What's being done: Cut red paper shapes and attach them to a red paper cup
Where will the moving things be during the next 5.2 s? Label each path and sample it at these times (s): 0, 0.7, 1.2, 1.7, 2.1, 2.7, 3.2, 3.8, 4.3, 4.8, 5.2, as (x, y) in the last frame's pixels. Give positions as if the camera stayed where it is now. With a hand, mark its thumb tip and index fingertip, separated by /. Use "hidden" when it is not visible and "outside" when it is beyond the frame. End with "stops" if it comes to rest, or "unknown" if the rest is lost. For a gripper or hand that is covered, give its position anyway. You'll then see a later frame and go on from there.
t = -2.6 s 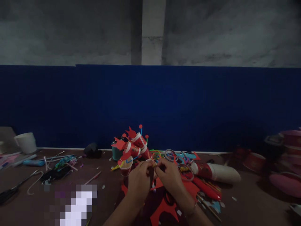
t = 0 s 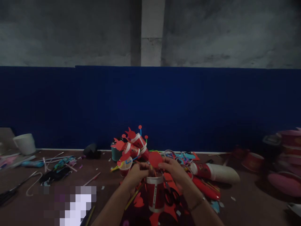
red paper cup with round cutout: (155, 191) (156, 195) (155, 193) (159, 190) (157, 193) (156, 195) (158, 198) (157, 200) (158, 191) (163, 176) (162, 193)
yellow plastic straw: (131, 200) (131, 200) (131, 200) (131, 200) hidden hidden hidden hidden hidden (146, 165) (149, 167)
left hand: (156, 173)/(153, 173) (157, 175)/(157, 169) (158, 170)/(157, 168) (161, 178)/(158, 166) (158, 178)/(155, 170) (153, 179)/(151, 169) (152, 180)/(151, 170) (152, 181)/(152, 169) (154, 169)/(153, 165) (152, 174)/(152, 162) (152, 164)/(151, 176)
right hand: (158, 165)/(158, 166) (156, 169)/(158, 171) (157, 171)/(158, 170) (157, 168)/(155, 167) (155, 171)/(154, 167) (153, 170)/(154, 170) (153, 170)/(154, 175) (152, 172)/(153, 174) (155, 167)/(157, 170) (166, 154)/(165, 159) (155, 167)/(159, 171)

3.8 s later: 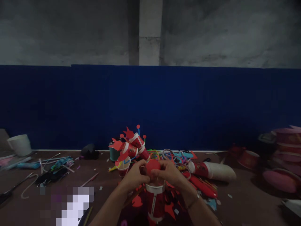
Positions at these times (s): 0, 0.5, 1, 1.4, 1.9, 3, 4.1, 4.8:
red paper cup with round cutout: (155, 200) (156, 190) (161, 175) (160, 192) (157, 189) (153, 185) (152, 181) (151, 186)
yellow plastic straw: hidden hidden (144, 165) (147, 167) (146, 164) (143, 162) (139, 158) (143, 162)
left hand: (150, 181)/(150, 168) (152, 168)/(151, 165) (150, 173)/(150, 162) (150, 163)/(149, 176) (148, 161)/(145, 165) (148, 162)/(148, 165) (144, 158)/(143, 165) (147, 164)/(144, 172)
right hand: (150, 171)/(152, 174) (153, 166)/(156, 169) (164, 153)/(163, 158) (153, 167)/(157, 171) (154, 164)/(156, 171) (156, 162)/(151, 158) (157, 159)/(156, 163) (156, 165)/(155, 169)

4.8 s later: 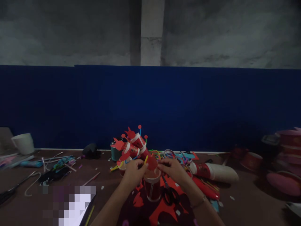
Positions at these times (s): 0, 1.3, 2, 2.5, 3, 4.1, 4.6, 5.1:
red paper cup with round cutout: (152, 186) (156, 194) stops
yellow plastic straw: (145, 162) (146, 168) (149, 168) (149, 165) (148, 165) (150, 167) (150, 165) hidden
black-handled scissors: (169, 191) (169, 191) (169, 191) (169, 191) (168, 187) (165, 170) (168, 167) (167, 178)
left hand: (148, 164)/(145, 173) (150, 163)/(147, 175) (153, 172)/(149, 179) (151, 170)/(150, 175) (149, 167)/(150, 173) (151, 169)/(153, 176) (152, 169)/(155, 173) unknown
right hand: (157, 165)/(156, 170) (159, 167)/(162, 175) (166, 178)/(158, 174) (168, 174)/(162, 175) (173, 190)/(168, 183) (162, 181)/(161, 174) (164, 175)/(162, 172) (172, 183)/(169, 177)

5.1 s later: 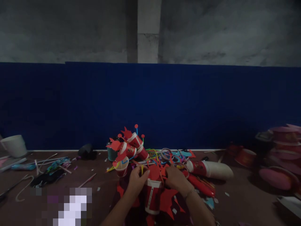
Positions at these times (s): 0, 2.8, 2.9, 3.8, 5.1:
red paper cup with round cutout: (153, 196) (160, 190) stops
black-handled scissors: (164, 178) (171, 187) stops
pink plastic straw: hidden (142, 164) (142, 164) (142, 164) (148, 159)
right hand: (169, 181)/(166, 176) (163, 168)/(160, 168) (163, 168)/(159, 168) (151, 181)/(146, 183) unknown

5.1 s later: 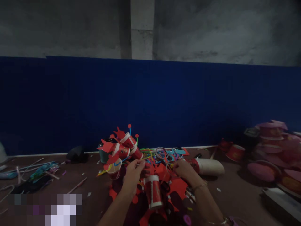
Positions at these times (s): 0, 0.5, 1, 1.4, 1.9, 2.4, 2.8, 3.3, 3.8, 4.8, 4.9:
thin white tape roll: (161, 153) (170, 152) (153, 158) (153, 158) (148, 162) (148, 162) (151, 159) (169, 159) hidden hidden hidden
pink plastic straw: (142, 159) (146, 161) (147, 161) (148, 161) (144, 162) (144, 160) (144, 159) (141, 161) (143, 159) stops
left hand: (148, 160)/(145, 164) (148, 163)/(147, 163) (151, 166)/(154, 165) (150, 166)/(154, 165) (146, 164)/(148, 164) (147, 166)/(148, 158) (146, 161)/(142, 157) (146, 160)/(140, 157) (144, 159)/(139, 156) (146, 160)/(141, 156) (146, 159)/(141, 155)

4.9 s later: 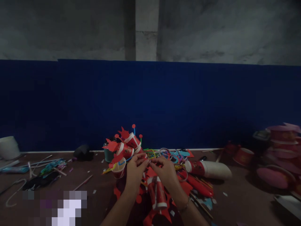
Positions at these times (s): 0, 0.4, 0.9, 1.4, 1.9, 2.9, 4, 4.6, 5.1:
red paper cup with round cutout: (158, 193) (158, 193) (158, 193) (158, 193) (158, 193) (158, 193) (158, 193) (161, 196) (164, 196)
pink plastic straw: (149, 160) (148, 160) (147, 164) (147, 164) (147, 165) (147, 165) (151, 164) (144, 164) (144, 164)
left hand: (150, 160)/(145, 155) (150, 160)/(147, 154) (149, 159)/(149, 162) (148, 160)/(149, 162) (148, 160)/(150, 162) (150, 161)/(151, 165) (151, 167)/(153, 169) (158, 194)/(162, 185) (160, 198)/(166, 189)
right hand: (151, 162)/(149, 162) (151, 162)/(149, 164) (153, 160)/(151, 161) (152, 161)/(150, 166) (153, 161)/(150, 166) (153, 162)/(151, 167) (155, 165)/(151, 165) (163, 163)/(162, 164) (162, 163)/(163, 164)

